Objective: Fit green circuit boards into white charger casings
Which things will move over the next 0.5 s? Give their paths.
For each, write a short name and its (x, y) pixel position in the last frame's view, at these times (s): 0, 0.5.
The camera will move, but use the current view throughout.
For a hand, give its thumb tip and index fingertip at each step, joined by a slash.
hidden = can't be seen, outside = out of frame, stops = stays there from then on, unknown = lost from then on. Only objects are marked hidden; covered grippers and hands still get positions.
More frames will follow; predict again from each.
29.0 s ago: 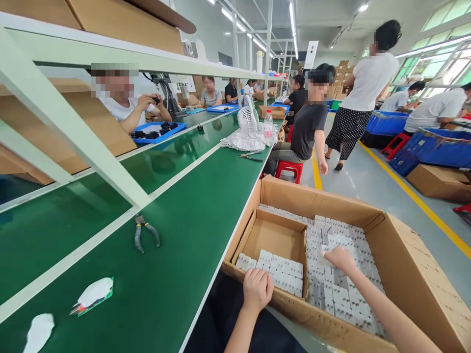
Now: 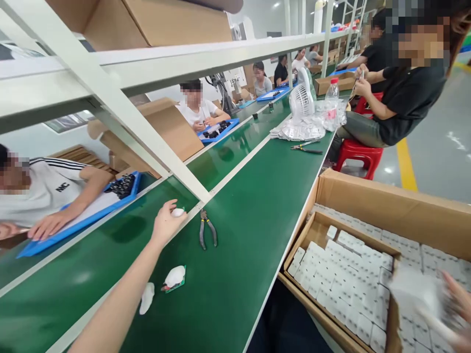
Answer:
circuit board with white pad: (177, 212) (163, 265)
left hand: (185, 213)/(177, 201) (176, 259)/(175, 247)

